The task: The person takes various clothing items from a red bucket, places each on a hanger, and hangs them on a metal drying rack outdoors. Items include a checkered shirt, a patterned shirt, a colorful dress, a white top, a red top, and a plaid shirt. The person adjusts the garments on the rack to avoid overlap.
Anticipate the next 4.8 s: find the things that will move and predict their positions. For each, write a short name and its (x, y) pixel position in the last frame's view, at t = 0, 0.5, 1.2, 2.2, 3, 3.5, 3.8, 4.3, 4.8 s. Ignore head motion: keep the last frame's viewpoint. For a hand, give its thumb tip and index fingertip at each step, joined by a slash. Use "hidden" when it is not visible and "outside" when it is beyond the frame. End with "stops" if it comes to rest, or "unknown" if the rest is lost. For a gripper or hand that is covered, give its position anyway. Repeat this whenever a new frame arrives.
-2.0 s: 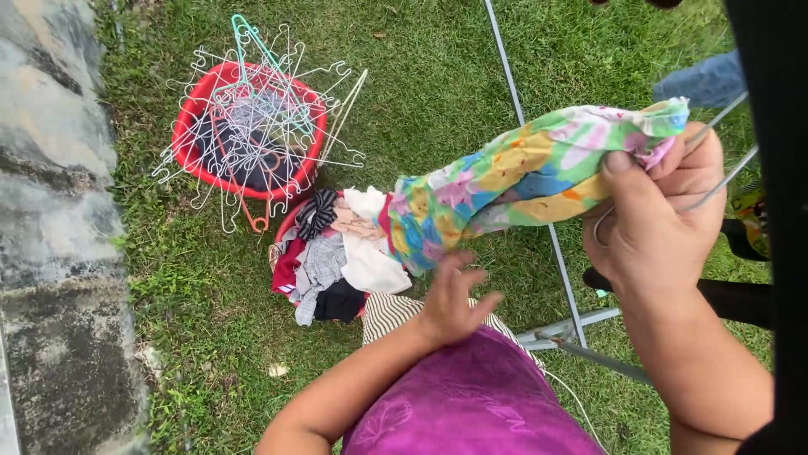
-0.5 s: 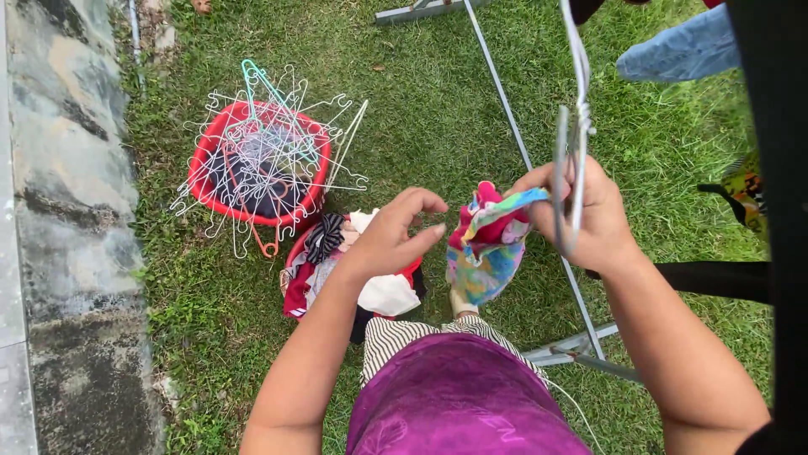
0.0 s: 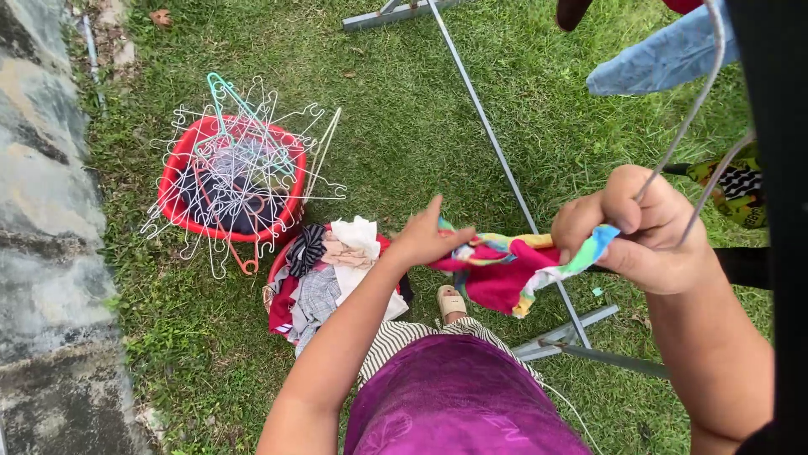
colorful floral dress with pink top: (505, 268) (512, 267) (412, 184) (550, 252) (445, 251) (441, 225) (466, 201) (481, 227) (469, 220)
white wire hanger: (701, 139) (733, 179) (557, 227) (596, 222) (566, 222) (425, 202) (430, 208) (465, 204) (475, 198)
left hand: (472, 234)/(443, 203) (401, 255)/(401, 247) (400, 149)/(402, 153) (519, 215)/(522, 198) (476, 218)/(473, 208) (380, 218)/(381, 213) (398, 216)/(399, 214) (449, 201)/(450, 191) (414, 194)/(414, 175)
right hand: (602, 251)/(632, 229) (659, 226)/(693, 216) (625, 279)/(627, 296) (644, 123)/(597, 157) (426, 234)/(422, 231) (521, 164)/(531, 150) (528, 170)/(538, 148) (500, 213)/(481, 201) (521, 172)/(528, 192)

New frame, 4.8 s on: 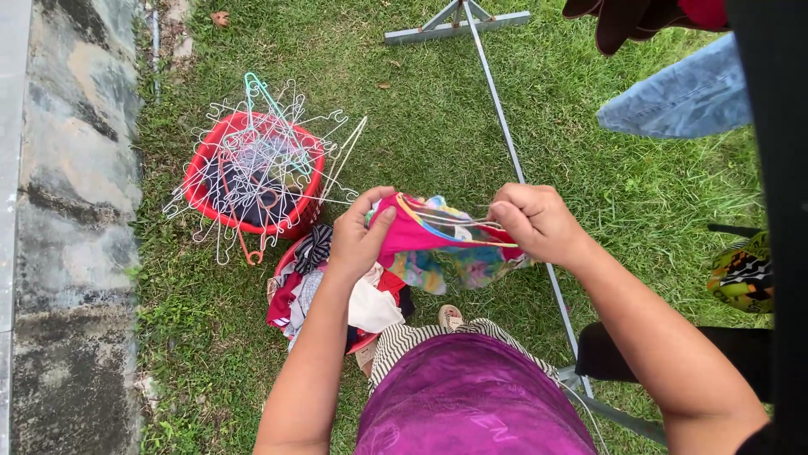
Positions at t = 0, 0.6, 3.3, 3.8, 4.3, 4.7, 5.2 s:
colorful floral dress with pink top: (439, 244) (481, 230) hidden hidden hidden hidden hidden
white wire hanger: (448, 222) (476, 225) hidden hidden hidden hidden hidden
left hand: (391, 211)/(394, 192) (446, 214)/(441, 213) (440, 257)/(441, 253) (288, 273)/(290, 274) (235, 234)/(227, 230) (261, 201)/(264, 199) (240, 192)/(243, 191)
right hand: (493, 203)/(500, 224) (524, 236)/(532, 206) (596, 167)/(593, 76) (363, 234)/(362, 225) (348, 260)/(349, 251) (355, 261)/(355, 254) (363, 263)/(370, 257)

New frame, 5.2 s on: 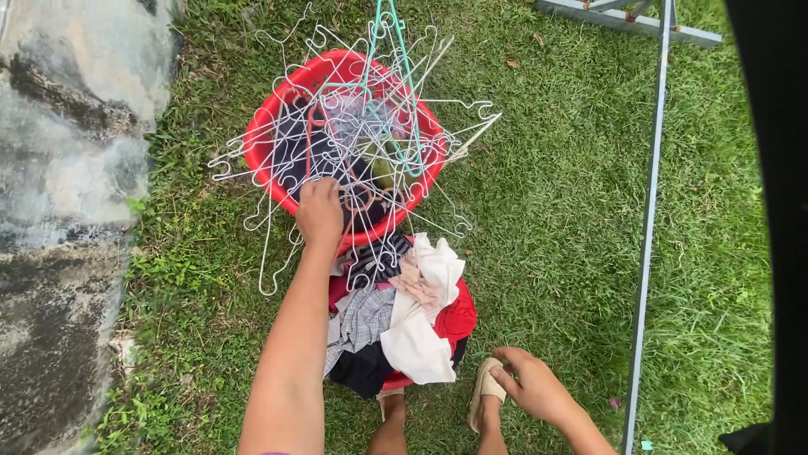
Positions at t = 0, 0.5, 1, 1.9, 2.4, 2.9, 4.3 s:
white top: (422, 318) (422, 318) (422, 318) (422, 321) (419, 334) outside outside
white wire hanger: (316, 202) (313, 160) (462, 406) (578, 366) (566, 377) outside outside
left hand: (334, 186)/(338, 185) (280, 166)/(283, 139) (488, 396)/(491, 382) (408, 347)/(405, 344) (383, 391)/(384, 383) outside outside
right hand: (492, 370)/(493, 353) (497, 373)/(496, 356) (505, 390)/(476, 366) (592, 358)/(578, 358) (559, 395)/(551, 395) outside outside

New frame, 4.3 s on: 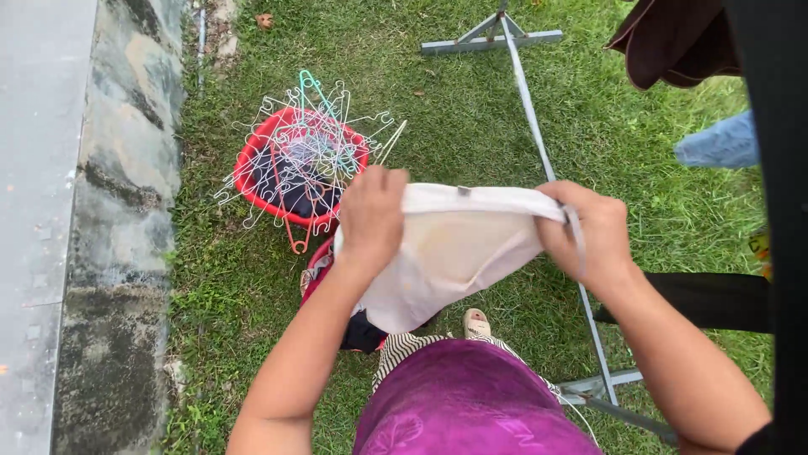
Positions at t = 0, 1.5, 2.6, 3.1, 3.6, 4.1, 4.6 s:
white top: (448, 246) (419, 215) (374, 251) (417, 218) (433, 240) (414, 251) (441, 222)
white wire hanger: (562, 215) (580, 221) (373, 202) (424, 190) (467, 219) (452, 220) (457, 199)
left hand: (388, 191)/(398, 183) (503, 226)/(486, 198) (301, 206)/(279, 208) (382, 216)/(362, 217) (426, 225)/(401, 224) (372, 224)/(363, 217) (384, 222)/(382, 223)
right hand: (544, 207)/(531, 198) (535, 216)/(530, 211) (475, 262)/(475, 239) (507, 221)/(513, 199) (496, 194)/(493, 194) (514, 183)/(510, 187) (522, 206)/(542, 150)

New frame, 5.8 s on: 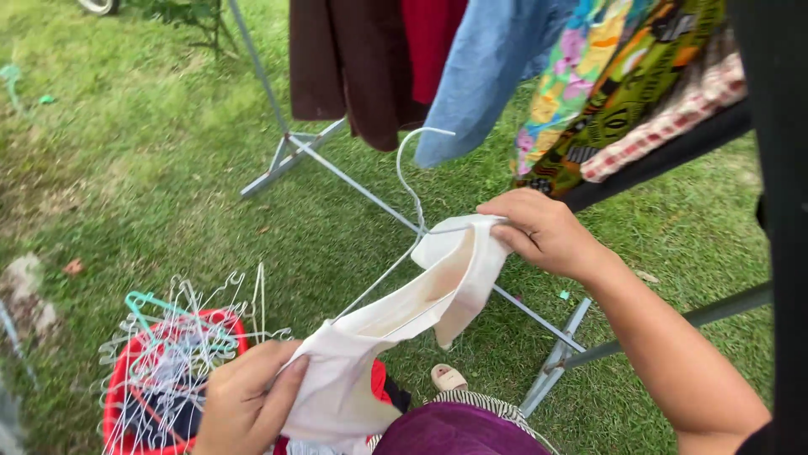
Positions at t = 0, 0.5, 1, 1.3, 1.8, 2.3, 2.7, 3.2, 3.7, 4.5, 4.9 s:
white top: (398, 316) (481, 323) outside outside outside (742, 211) hidden hidden hidden hidden hidden
white wire hanger: (414, 240) (616, 246) outside outside outside hidden hidden hidden hidden hidden hidden
red top: (380, 379) (380, 379) (380, 379) (380, 379) (380, 379) (380, 379) (380, 379) (380, 379) (380, 379) (339, 389) (305, 396)
left hand: (302, 365)/(311, 348) (491, 286)/(491, 283) outside outside outside (676, 252)/(681, 238) outside outside (376, 434)/(375, 435) (340, 425)/(345, 420) (330, 416)/(337, 414)
right hand: (494, 229)/(480, 211) (773, 241)/(765, 230) outside outside outside (752, 279)/(734, 254) (455, 361)/(436, 345) (363, 401)/(354, 386) (386, 387)/(382, 377) (386, 386)/(379, 378) (362, 403)/(335, 384)

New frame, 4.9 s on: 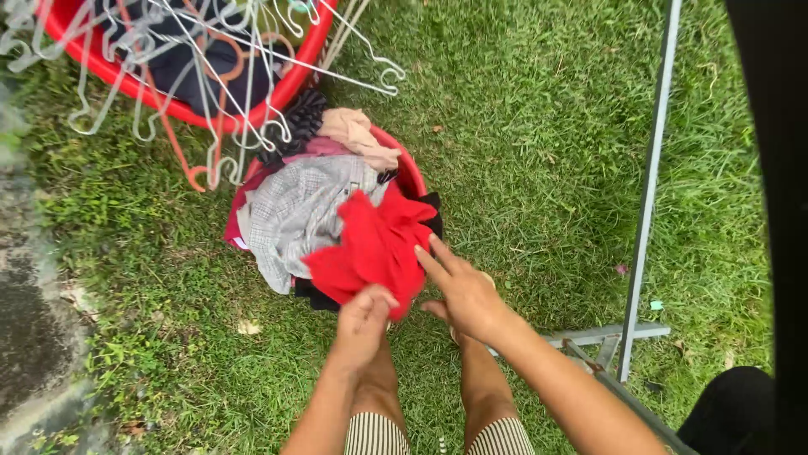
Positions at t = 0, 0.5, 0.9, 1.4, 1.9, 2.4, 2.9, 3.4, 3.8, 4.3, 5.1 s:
red top: (376, 246) (503, 373) hidden hidden hidden hidden hidden hidden outside outside (453, 209)
left hand: (387, 301)/(397, 304) (388, 386)/(373, 355) unknown
right hand: (433, 307)/(420, 254) outside unknown

